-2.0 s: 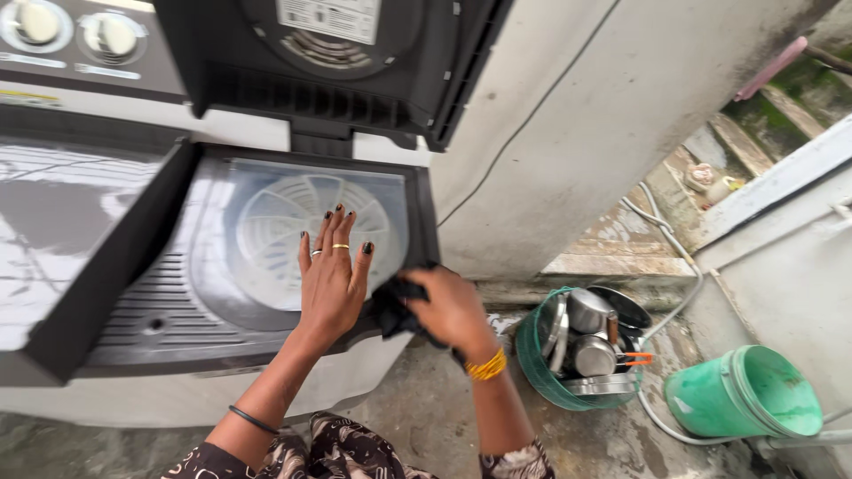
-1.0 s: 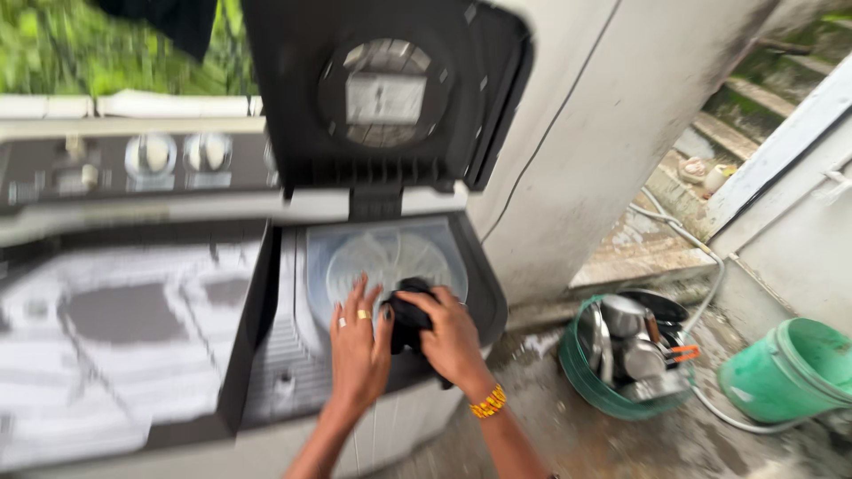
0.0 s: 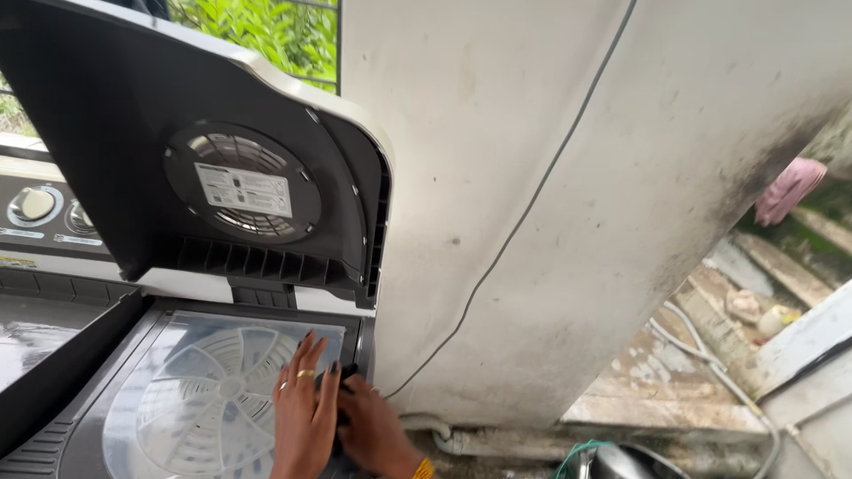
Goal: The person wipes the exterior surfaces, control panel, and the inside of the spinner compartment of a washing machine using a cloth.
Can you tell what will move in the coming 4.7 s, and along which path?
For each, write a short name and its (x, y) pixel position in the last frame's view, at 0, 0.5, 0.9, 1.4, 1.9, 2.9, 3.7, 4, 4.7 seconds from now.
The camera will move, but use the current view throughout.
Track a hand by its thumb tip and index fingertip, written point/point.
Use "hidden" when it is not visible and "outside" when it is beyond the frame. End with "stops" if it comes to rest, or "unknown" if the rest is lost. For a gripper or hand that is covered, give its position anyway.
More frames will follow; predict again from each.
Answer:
black cloth: (341, 397) (402, 292) (403, 264) (316, 249) (367, 261) (285, 240) (384, 212) (398, 327) (411, 224)
grey and cream hinged spinner lid: (233, 173) (233, 173) (233, 173) (233, 173) (233, 173) (233, 173) (237, 194) (248, 195) (246, 204)
left hand: (330, 368)/(319, 341) (383, 329)/(381, 316) (432, 327)/(425, 300) (425, 284)/(382, 265) (440, 300)/(399, 279) (392, 253)/(359, 237) (370, 188)/(363, 183) (377, 190)/(374, 212) (343, 140)/(337, 174)
right hand: (343, 425)/(324, 396) (416, 292)/(410, 258) (407, 263)/(407, 239) (293, 232)/(280, 216) (348, 287)/(340, 274) (265, 237)/(250, 221) (389, 217)/(389, 181) (392, 322)/(385, 294) (415, 218)/(416, 189)

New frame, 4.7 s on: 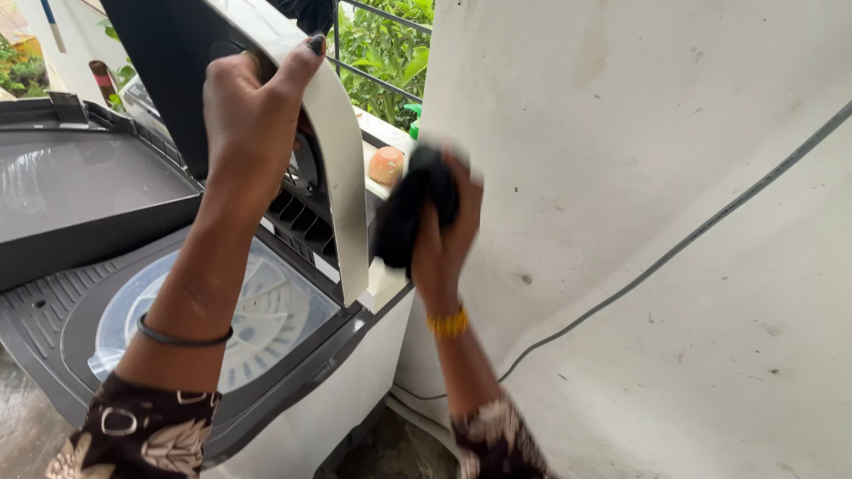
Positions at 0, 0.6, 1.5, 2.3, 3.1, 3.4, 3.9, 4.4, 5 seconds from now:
black cloth: (415, 206) (262, 285) (230, 413) (279, 236) (198, 375) (100, 320) (258, 208) (66, 299) (232, 417)
grey and cream hinged spinner lid: (273, 113) (152, 205) (227, 290) (228, 308) (232, 295) (241, 289) (244, 295) (241, 287) (231, 292)
left hand: (308, 50)/(305, 97) (124, 268)/(137, 255) (196, 441)/(217, 421) (185, 440)/(242, 443) (153, 424)/(257, 454) (142, 421)/(257, 442) (167, 408)/(248, 404) (169, 410)/(257, 426) (112, 440)/(243, 433)
right hand: (429, 202)/(439, 164) (283, 294)/(248, 243) (227, 448)/(186, 414) (273, 233)/(260, 208) (157, 412)/(135, 375) (81, 343)/(50, 325) (243, 195)/(246, 185) (26, 335)/outside (233, 471)/(215, 457)

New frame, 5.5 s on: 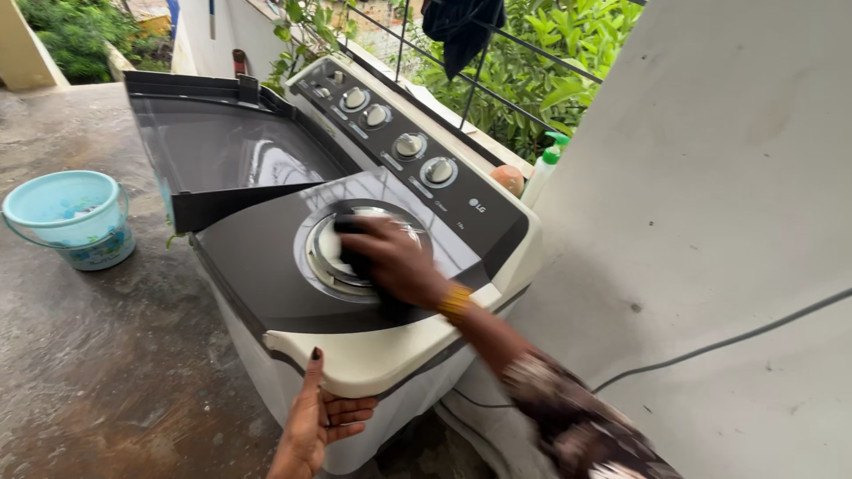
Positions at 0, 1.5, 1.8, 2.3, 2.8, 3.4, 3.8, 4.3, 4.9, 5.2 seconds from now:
black cloth: (370, 263) (447, 261) (341, 313) (282, 199) (251, 284) (227, 281) (368, 321) (497, 270) (518, 242) (492, 304)
grey and cream hinged spinner lid: (349, 273) (350, 272) (354, 269) (359, 266) (367, 268) (354, 269) (354, 265) (322, 252) (394, 100) (438, 93)
left hand: (310, 355)/(356, 389) (319, 360)/(359, 399) (322, 363)/(364, 398) (319, 357)/(371, 390) (326, 355)/(371, 390) (316, 357)/(362, 391) (320, 375)/(364, 387) (306, 338)/(323, 352) (469, 129)/(472, 167) (551, 68)/(537, 120)
right hand: (366, 259)/(342, 239) (415, 265)/(435, 272) (331, 334)/(342, 311) (266, 209)/(273, 197) (233, 322)/(227, 318) (222, 319)/(205, 309) (371, 358)/(357, 338) (496, 273)/(501, 256) (508, 238)/(522, 221) (481, 297)/(489, 280)

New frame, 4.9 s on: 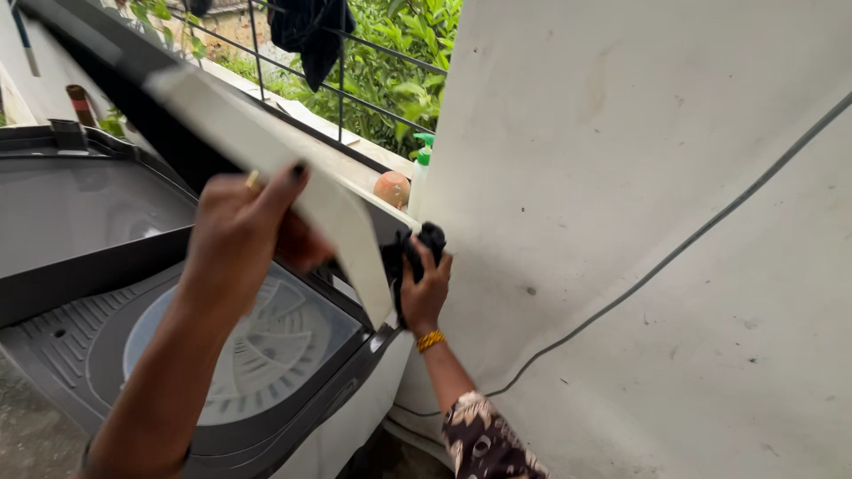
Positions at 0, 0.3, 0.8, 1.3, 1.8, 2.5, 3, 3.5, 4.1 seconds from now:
black cloth: (417, 259) (406, 330) (395, 125) (394, 309) (368, 172) (204, 295) (176, 337) (143, 80) (297, 186)
grey and cream hinged spinner lid: (226, 146) (280, 127) (277, 119) (287, 140) (291, 155) (311, 137) stops
left hand: (295, 174)/(318, 211) (372, 90)/(377, 145) (357, 89)/(358, 151) (359, 106)/(378, 160) (125, 243)/(151, 247) outside/(22, 277) outside/(3, 199) (77, 15)/outside (221, 37)/outside
right hand: (406, 258)/(415, 238) (394, 326)/(398, 306) (388, 150)/(411, 110) (378, 320)/(396, 293) (341, 208)/(353, 161) (203, 265)/(209, 227) (168, 337)/(175, 318) (160, 105)/(132, 37) (281, 202)/(284, 180)

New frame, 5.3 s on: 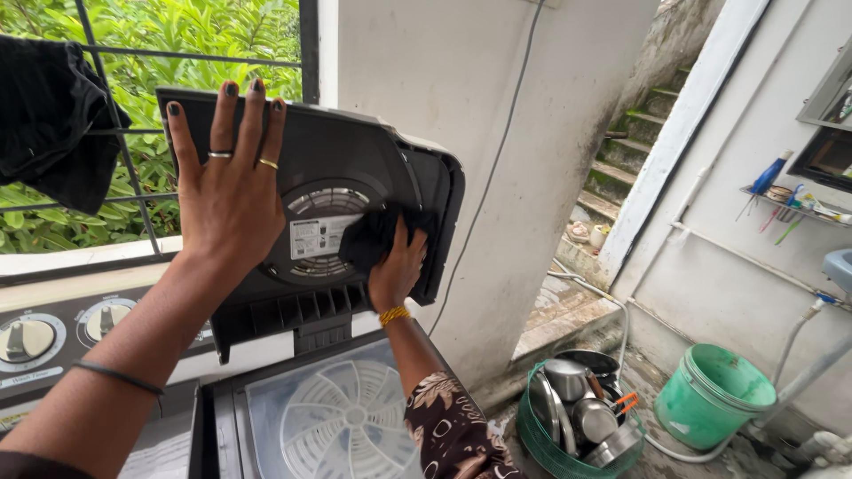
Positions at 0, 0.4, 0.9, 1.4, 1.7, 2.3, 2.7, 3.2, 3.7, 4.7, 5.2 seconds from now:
black cloth: (379, 239) (314, 316) (247, 212) (120, 418) (121, 332) (34, 267) outside outside outside (152, 305) (190, 295)
left hand: (261, 174)/(274, 103) (243, 185)/(266, 100) (114, 216)/(75, 128) outside outside outside outside outside outside outside (21, 290)/(32, 304)
right hand: (389, 257)/(401, 217) (321, 313)/(324, 280) (242, 269)/(223, 216) (129, 406)/(97, 365) (128, 329)/(135, 278) (28, 258)/(4, 231) outside outside outside (113, 284)/(127, 284) (166, 274)/(176, 273)

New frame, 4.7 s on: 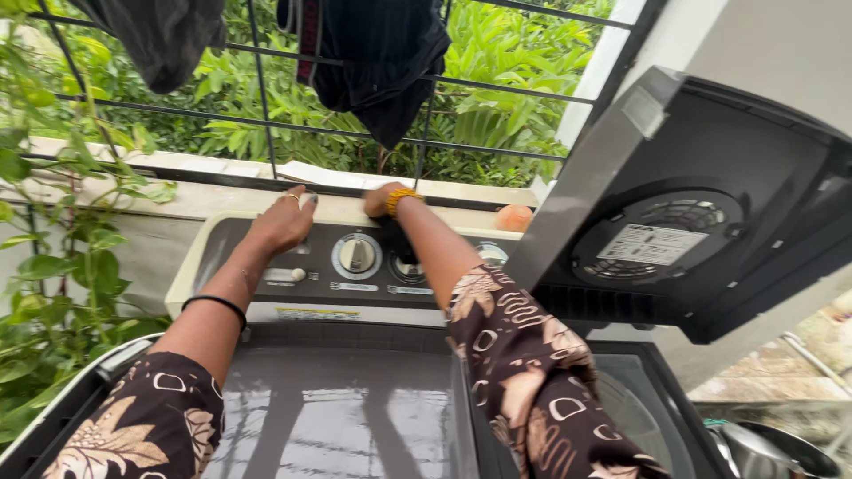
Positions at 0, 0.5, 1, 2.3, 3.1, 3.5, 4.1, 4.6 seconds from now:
black cloth: (393, 234) (432, 237) (408, 244) (335, 231) (320, 224) (317, 238) (370, 214) (409, 253)
left hand: (313, 200)/(298, 186) (337, 203)/(328, 212) (327, 203)/(314, 198) (332, 202)/(323, 172) (266, 187)/(244, 191) (281, 189)/(256, 184) (297, 201)/(267, 197) (296, 212)/(266, 208)
right hand: (372, 208)/(377, 210) (421, 213)/(423, 213) (398, 205)/(402, 205) (295, 226)/(294, 218) (293, 206)/(304, 206) (285, 215)/(288, 208) (319, 214)/(332, 215) (426, 214)/(432, 213)

